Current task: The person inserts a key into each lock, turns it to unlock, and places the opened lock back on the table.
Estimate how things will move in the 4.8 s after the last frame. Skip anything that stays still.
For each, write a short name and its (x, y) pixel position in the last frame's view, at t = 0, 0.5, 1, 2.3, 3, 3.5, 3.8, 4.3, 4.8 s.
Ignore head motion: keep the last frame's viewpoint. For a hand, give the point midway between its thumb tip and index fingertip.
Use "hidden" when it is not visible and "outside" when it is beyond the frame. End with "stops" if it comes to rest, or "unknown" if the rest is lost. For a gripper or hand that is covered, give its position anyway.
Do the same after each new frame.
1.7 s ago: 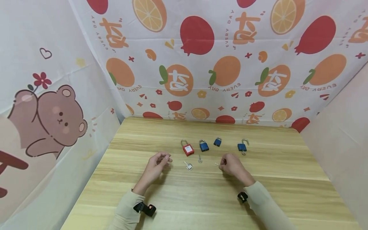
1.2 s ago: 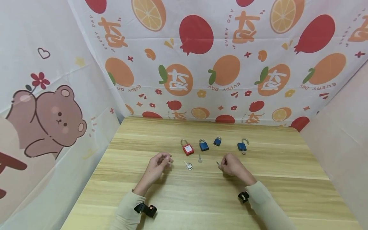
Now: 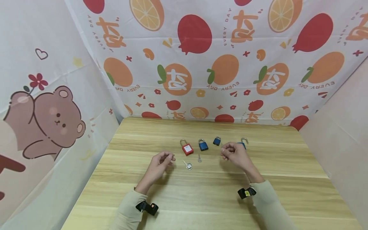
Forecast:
small silver key: (222, 153) (226, 141) (229, 137) (233, 134) stops
left hand: (163, 156) (166, 154) (173, 149) (204, 137) (211, 139) (209, 143) stops
right hand: (212, 151) (216, 144) (219, 142) (223, 140) stops

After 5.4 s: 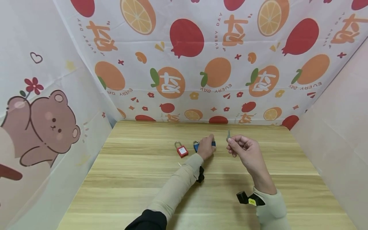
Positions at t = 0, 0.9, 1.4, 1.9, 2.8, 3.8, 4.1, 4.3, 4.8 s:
small blue padlock: (213, 143) (216, 131) (216, 129) (219, 130) (221, 129) (222, 135) (222, 134) (225, 134) (227, 136)
small silver key: (229, 135) (228, 133) (229, 139) (226, 143) (221, 139) (220, 142) (220, 141) (222, 140) (223, 142)
left hand: (206, 145) (210, 133) (208, 130) (209, 129) (212, 129) (212, 132) (212, 133) stops
right hand: (219, 142) (218, 140) (219, 146) (217, 150) (212, 145) (210, 146) (211, 143) (212, 143) (215, 144)

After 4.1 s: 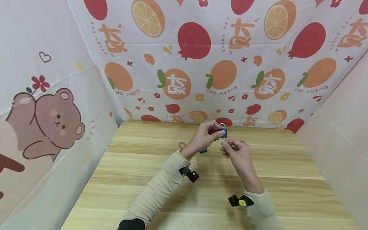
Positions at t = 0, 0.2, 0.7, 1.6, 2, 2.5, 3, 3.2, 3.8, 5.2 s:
small silver key: (223, 141) (224, 141) (225, 142) (227, 143) (225, 144) (224, 145) (224, 145) (224, 145) (223, 149) (221, 151)
right hand: (213, 143) (214, 142) (217, 143) (219, 145) (223, 139) (217, 137) (217, 138) (217, 137) (216, 141) (214, 142)

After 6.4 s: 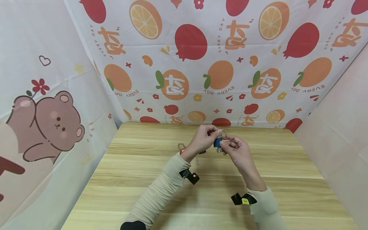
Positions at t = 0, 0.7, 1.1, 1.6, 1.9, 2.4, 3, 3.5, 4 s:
small blue padlock: (218, 142) (218, 144) (221, 143) (224, 143) (225, 143) (226, 145) stops
small silver key: (219, 150) (219, 151) (221, 150) (225, 148) (225, 149) (226, 150) (227, 153) hidden hidden
left hand: (213, 133) (213, 134) (216, 134) (217, 134) (217, 137) (216, 141) (216, 145) stops
right hand: (212, 141) (212, 144) (214, 143) (217, 142) (218, 143) (218, 145) (218, 147) stops

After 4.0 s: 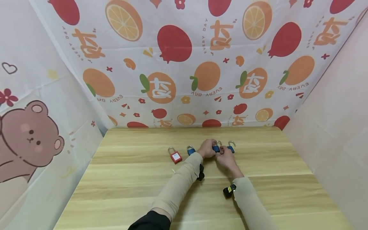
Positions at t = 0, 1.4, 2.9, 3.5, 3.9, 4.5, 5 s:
left hand: (207, 148) (208, 149) (187, 133) (161, 146) (148, 158) (137, 170) (131, 175)
right hand: (210, 151) (207, 154) (210, 140) (206, 139) (197, 143) (183, 151) (180, 163)

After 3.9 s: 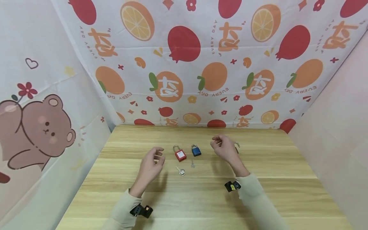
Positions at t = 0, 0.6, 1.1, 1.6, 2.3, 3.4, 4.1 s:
small silver key: (193, 165) (193, 165) (193, 165) (193, 165) hidden (194, 162) (198, 158)
left hand: (154, 154) (143, 165) (138, 170) (136, 172) (135, 174) (139, 174) (146, 168)
right hand: (202, 142) (189, 149) (185, 161) (183, 165) (187, 167) (186, 166) (189, 160)

